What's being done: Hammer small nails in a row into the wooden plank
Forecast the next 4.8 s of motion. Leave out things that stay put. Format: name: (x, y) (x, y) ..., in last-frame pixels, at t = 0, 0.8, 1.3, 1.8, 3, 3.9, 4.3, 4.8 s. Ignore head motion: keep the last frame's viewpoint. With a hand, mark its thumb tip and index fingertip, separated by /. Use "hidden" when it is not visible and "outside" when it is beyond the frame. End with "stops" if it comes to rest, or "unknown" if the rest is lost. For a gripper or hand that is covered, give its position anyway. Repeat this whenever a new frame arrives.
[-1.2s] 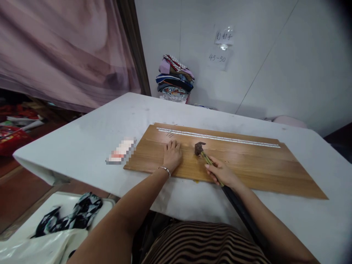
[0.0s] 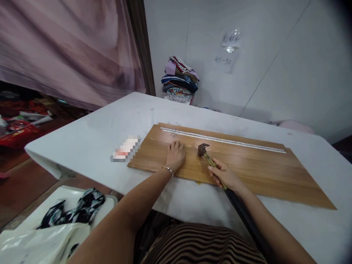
claw hammer with black grip: (227, 189) (226, 189) (227, 190) (226, 189) (204, 169) (176, 181) stops
left hand: (183, 149)/(184, 146) (183, 149)/(183, 146) (183, 149)/(184, 146) (183, 149)/(184, 146) (213, 139)/(209, 147) (191, 154)/(190, 160) (195, 156)/(193, 163) (196, 157)/(194, 163)

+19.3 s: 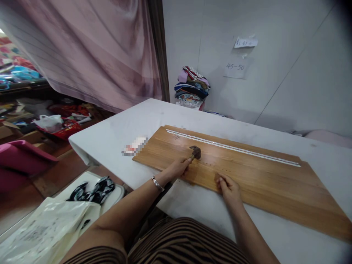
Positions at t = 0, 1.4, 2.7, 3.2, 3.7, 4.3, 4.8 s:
claw hammer with black grip: (174, 180) (173, 180) (215, 186) (225, 196) (216, 197) (219, 192) (219, 193)
left hand: (194, 157)/(192, 166) (194, 157)/(191, 166) (216, 149)/(214, 155) (185, 150)/(185, 151) (185, 152)/(182, 148) stops
right hand: (220, 178)/(216, 175) (220, 179)/(216, 175) (206, 171)/(205, 165) (210, 166)/(212, 164) (200, 166)/(206, 171) (202, 163)/(202, 156) (204, 167)/(204, 156)

